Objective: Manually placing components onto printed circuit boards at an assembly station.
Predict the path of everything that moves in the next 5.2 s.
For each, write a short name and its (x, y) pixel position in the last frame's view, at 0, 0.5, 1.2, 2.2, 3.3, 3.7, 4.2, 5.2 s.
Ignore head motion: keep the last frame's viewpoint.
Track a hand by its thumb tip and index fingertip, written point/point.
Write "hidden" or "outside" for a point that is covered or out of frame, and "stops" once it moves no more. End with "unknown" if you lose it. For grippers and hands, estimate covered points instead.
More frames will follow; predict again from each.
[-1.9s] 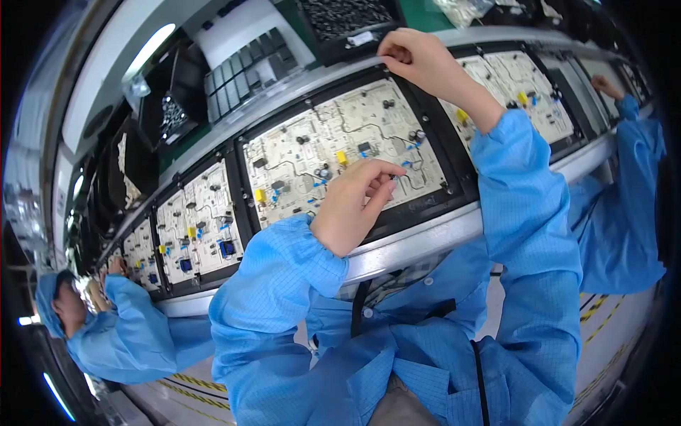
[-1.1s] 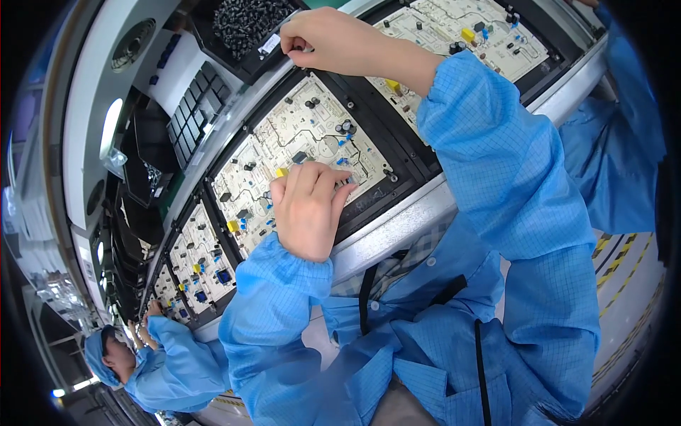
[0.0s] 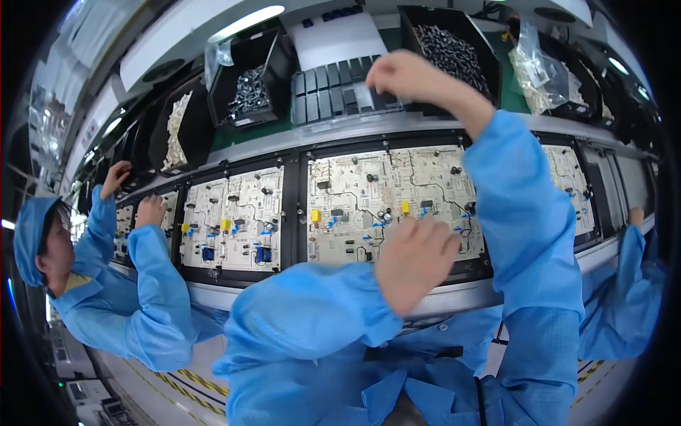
blue and black transformer: hidden hidden hidden hidden (341, 41) (416, 124) (449, 175) (470, 244)
blue and black transformer: (308, 22) (308, 22) (308, 22) (308, 22) hidden hidden (342, 30) (340, 145)
left hand: (442, 250)/(448, 235) (259, 91)/(256, 84) (275, 94)/(271, 93) (273, 131)/(274, 122) (309, 42)/(306, 27) (314, 26)/(314, 19) (350, 32)/(349, 25) (342, 152)/(348, 132)
right hand: (378, 82)/(375, 87) (375, 101)/(379, 98) (456, 170)/(455, 159) (389, 103)/(387, 97) (340, 47)/(346, 38) (426, 134)/(415, 107) (452, 190)/(455, 164) (481, 251)/(476, 229)

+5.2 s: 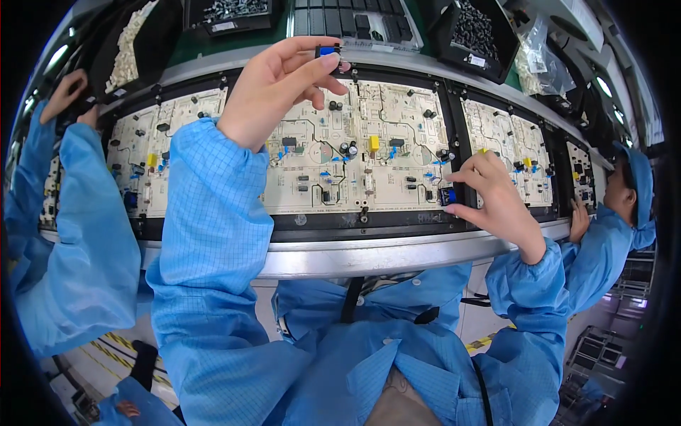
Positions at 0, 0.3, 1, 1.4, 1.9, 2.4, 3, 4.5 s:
blue and black transformer: (448, 196) (454, 194) (467, 189) (454, 195) (456, 188) (443, 185) (443, 190) hidden
blue and black transformer: (328, 52) (333, 61) (354, 88) (349, 85) (353, 77) (337, 58) (335, 164) (374, 211)
left hand: (329, 60)/(336, 44) (332, 56)/(340, 56) (338, 69)/(368, 87) (336, 66)/(365, 84) (338, 57)/(369, 76) (314, 42)/(353, 58) (351, 183)/(342, 149) (368, 202)/(375, 207)
right hand: (458, 205)/(456, 181) (454, 208)/(458, 184) (463, 194)/(453, 179) (446, 214)/(443, 186) (454, 203)/(452, 174) (448, 203)/(444, 176) (447, 204)/(447, 180) (392, 233)/(378, 201)

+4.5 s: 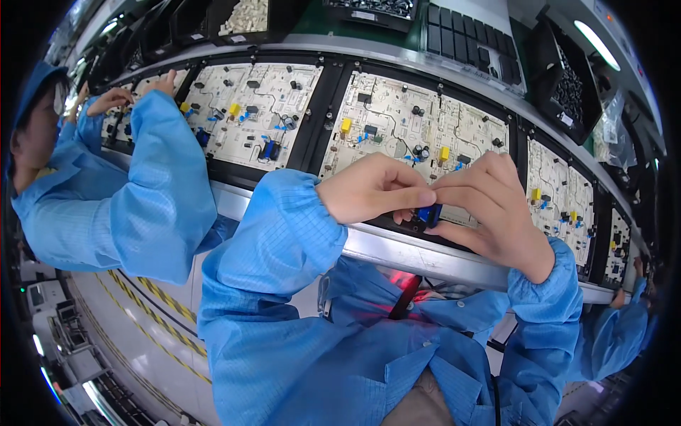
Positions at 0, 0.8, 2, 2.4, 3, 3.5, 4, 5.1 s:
blue and black transformer: (428, 214) (399, 177) (391, 185) (395, 176) (387, 178) (407, 189) stops
left hand: (429, 197)/(432, 207) (328, 149)/(328, 142) (341, 157)/(340, 149) (346, 154)/(343, 149) (342, 147)/(336, 147) (372, 253)/(380, 247) (478, 362)/(478, 352) (372, 248)/(370, 243)
right hand: (442, 232)/(439, 196) (427, 189)/(422, 167) (427, 196)/(419, 173) (431, 183)/(423, 160) (418, 187)/(413, 162) (449, 289)/(442, 291) (452, 270)/(444, 270) (442, 297)/(433, 293)

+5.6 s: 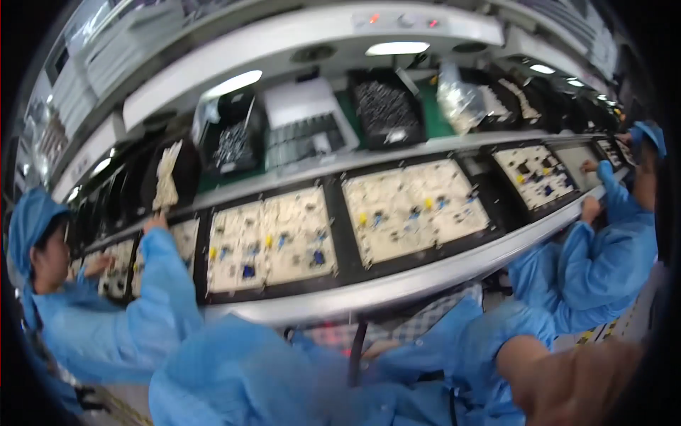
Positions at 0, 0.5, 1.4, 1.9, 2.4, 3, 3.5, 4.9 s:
clear plastic tray of black parts: (305, 142) (305, 142) (305, 142) (305, 142) (305, 142) (305, 142) (320, 144) (338, 148)
black bin of silver-black capacitors: (232, 142) (232, 142) (232, 142) (232, 142) (249, 143) (245, 148) (250, 138) (250, 138)
black bin of black capacitors: (386, 109) (386, 109) (386, 109) (386, 109) (400, 109) (398, 110) (415, 104) (453, 96)
left hand: (200, 198)/(216, 194) (164, 214)/(164, 207) (359, 411)/(425, 412) (251, 129)/(241, 124) (223, 156)/(215, 152) (219, 160)/(197, 155) (308, 156)/(290, 134) (307, 146)/(308, 154)
right hand: (505, 368)/(496, 374) (587, 360)/(596, 368) (427, 229)/(421, 233) (435, 98)/(448, 89) (426, 104)/(434, 103) (425, 103)/(431, 100) (440, 98)/(446, 94) (369, 128)/(375, 137)

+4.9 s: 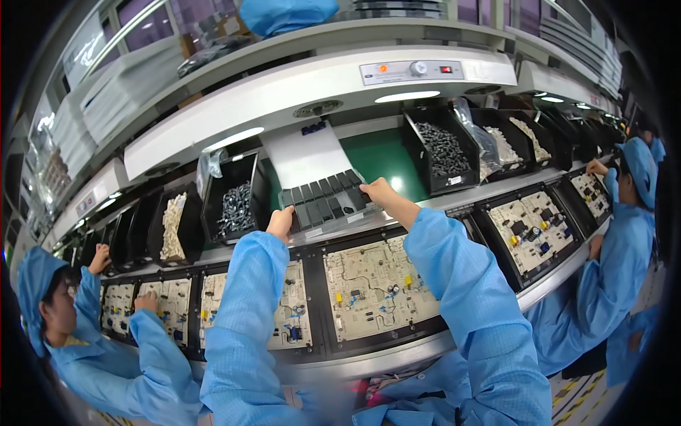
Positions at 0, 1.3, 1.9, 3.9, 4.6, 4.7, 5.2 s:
clear plastic tray of black parts: (327, 201) (435, 124) stops
white foam sheet: (306, 160) (306, 160) (314, 177) (318, 182) (300, 174) stops
bunch of blue transformers: (313, 129) (313, 129) (313, 129) (357, 134) (351, 140) stops
left hand: (293, 205)/(294, 212) (394, 128)/(380, 136) (325, 232)/(316, 203) (316, 231)/(314, 205) (303, 300)/(286, 294) (310, 314)/(291, 310) (326, 333)/(304, 312)
right hand: (358, 183)/(365, 191) (477, 108)/(479, 104) (347, 193)/(359, 182) (361, 125)/(368, 120) (450, 295)/(453, 286) (454, 292)/(458, 286) (469, 284)/(472, 279)

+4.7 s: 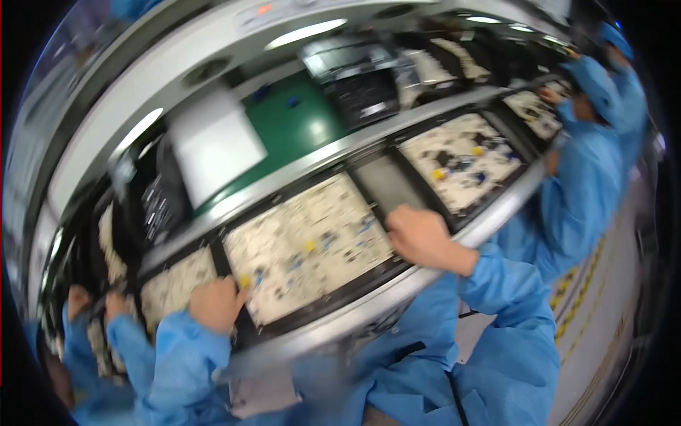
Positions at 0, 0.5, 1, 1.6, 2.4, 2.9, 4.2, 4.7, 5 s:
clear plastic tray of black parts: (347, 58) (347, 58) (347, 58) (347, 58) (347, 58) (347, 58) (341, 58) (356, 50) (333, 61)
black carrier with cream circuit boards: (309, 250) (314, 243) (327, 235) (310, 248) stops
left hand: (248, 294)/(229, 294) (269, 310)/(241, 294) (275, 299)/(258, 281) (248, 330)/(230, 317) (259, 320)/(235, 310) (263, 325)/(236, 311) (257, 337)/(255, 323) (258, 335)/(262, 321) (237, 321)/(228, 325)
right hand: (396, 235)/(398, 228) (411, 224)/(411, 219) (422, 213)/(422, 206) (341, 244)/(332, 243) (287, 277)/(278, 278) (283, 262)/(272, 263) (363, 63)/(360, 57) (371, 57)/(372, 52) (342, 70)/(344, 66)

